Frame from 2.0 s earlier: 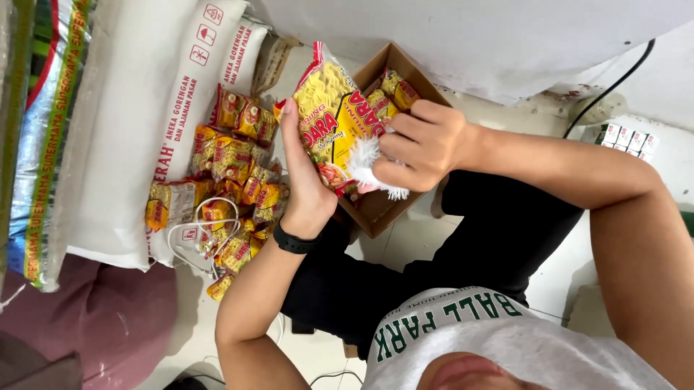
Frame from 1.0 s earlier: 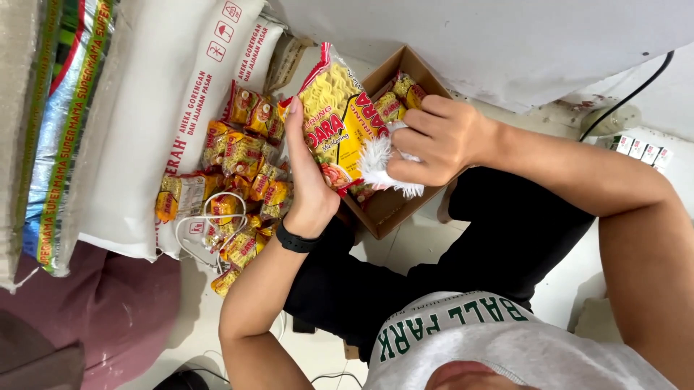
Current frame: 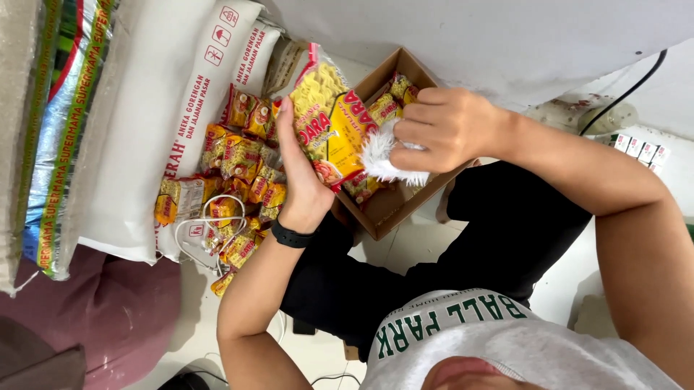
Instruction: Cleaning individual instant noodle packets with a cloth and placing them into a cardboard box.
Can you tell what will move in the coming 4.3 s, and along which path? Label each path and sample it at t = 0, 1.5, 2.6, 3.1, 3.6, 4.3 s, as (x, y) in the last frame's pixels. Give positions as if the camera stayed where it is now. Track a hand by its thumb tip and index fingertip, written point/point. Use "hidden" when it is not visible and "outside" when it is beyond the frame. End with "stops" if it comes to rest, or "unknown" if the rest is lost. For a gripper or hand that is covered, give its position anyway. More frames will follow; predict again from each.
yellow and red instant noodle packet: (327, 119) (354, 121) (351, 114) (343, 109) (367, 120) (358, 97)
fluffy white cloth: (386, 155) (384, 103) (374, 99) (383, 128) (388, 84) (382, 94)
left hand: (279, 93)/(316, 94) (318, 96)/(348, 91) (318, 87)/(349, 77) (313, 88)/(344, 80) (345, 85)/(324, 101) (331, 73)/(361, 69)
right hand: (392, 133)/(412, 149) (383, 114)/(379, 99) (400, 123)/(378, 113) (406, 127)/(386, 124) (399, 97)/(405, 101) (384, 107)/(393, 106)

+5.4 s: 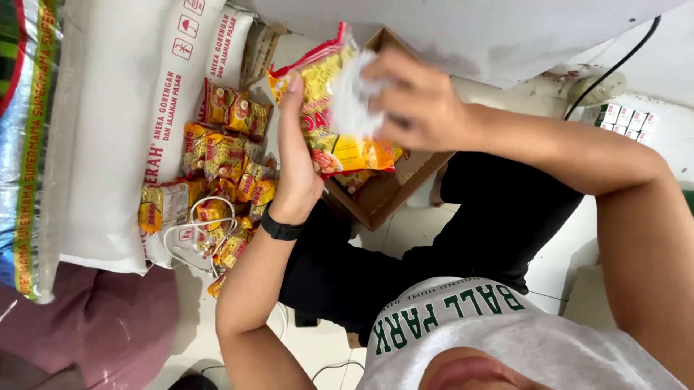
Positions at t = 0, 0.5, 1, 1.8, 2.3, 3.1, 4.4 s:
fluffy white cloth: (354, 95) (359, 138) (360, 93) (362, 115) (358, 107) (353, 103) (355, 99)
left hand: (296, 83)/(320, 65) (292, 90)/(320, 76) (299, 89)/(316, 73) (307, 82)/(332, 70) (303, 86)/(325, 75) (290, 81)/(315, 71) (301, 76)/(341, 66)
right hand: (369, 97)/(378, 102) (358, 151)/(359, 141) (376, 107)/(377, 101) (367, 128)/(371, 125) (360, 114)/(385, 119) (377, 111)/(370, 114) (372, 98)/(373, 108)

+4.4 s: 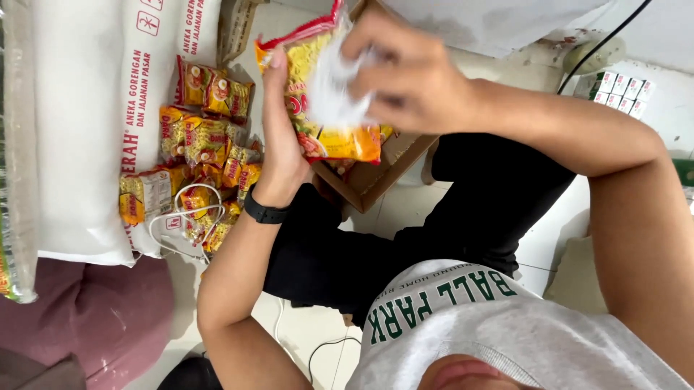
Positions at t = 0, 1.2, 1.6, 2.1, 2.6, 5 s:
yellow and red instant noodle packet: (322, 92) (298, 62) (306, 64) (304, 59) (305, 56) (316, 59)
fluffy white cloth: (337, 82) (328, 80) (335, 75) (342, 65) (336, 56) (373, 24)
left hand: (274, 58)/(320, 44) (262, 60)/(272, 32) (270, 54)/(286, 35) (267, 50)/(283, 28) (284, 55)/(305, 52) (304, 76)/(294, 48)
right hand: (356, 80)/(358, 92) (336, 100)/(341, 105) (325, 103)/(344, 111) (327, 110)/(337, 116) (347, 81)/(333, 68) (371, 15)/(374, 4)

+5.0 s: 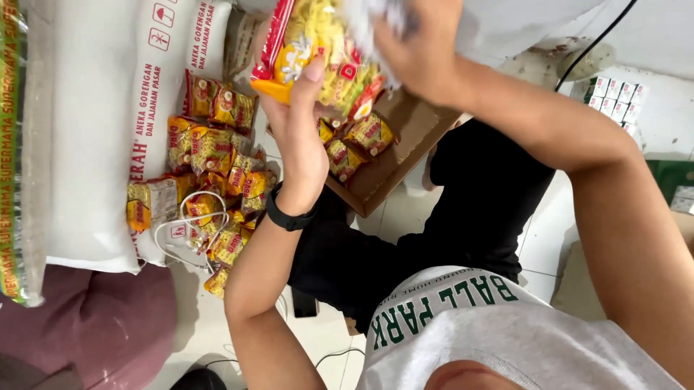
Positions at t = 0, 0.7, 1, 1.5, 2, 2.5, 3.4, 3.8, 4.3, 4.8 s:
yellow and red instant noodle packet: (322, 56) (307, 64) (313, 63) (326, 70) (328, 91) (325, 109) (402, 108) (405, 114) (393, 110) (386, 105)
fluffy white cloth: (374, 24) (330, 48) (341, 83) (344, 88) (407, 66) (422, 109) (448, 120) (450, 133) (432, 131) (428, 132)
left hand: (311, 70)/(301, 49) (286, 66)/(299, 57) (279, 59)/(304, 42) (275, 65)/(274, 42) (272, 84)/(300, 67) (290, 97)/(319, 92) (393, 162)/(401, 155) (384, 155)/(391, 151) (390, 146)/(391, 142) (389, 133)/(398, 124)
right hand: (372, 15)/(375, 5) (342, 62)/(343, 61) (321, 121)/(315, 119) (315, 136)/(322, 131) (379, 42)/(379, 38) (365, 106)/(352, 95) (405, 119)/(419, 104) (408, 124)/(419, 115) (403, 116)/(415, 108) (404, 118)/(410, 106)

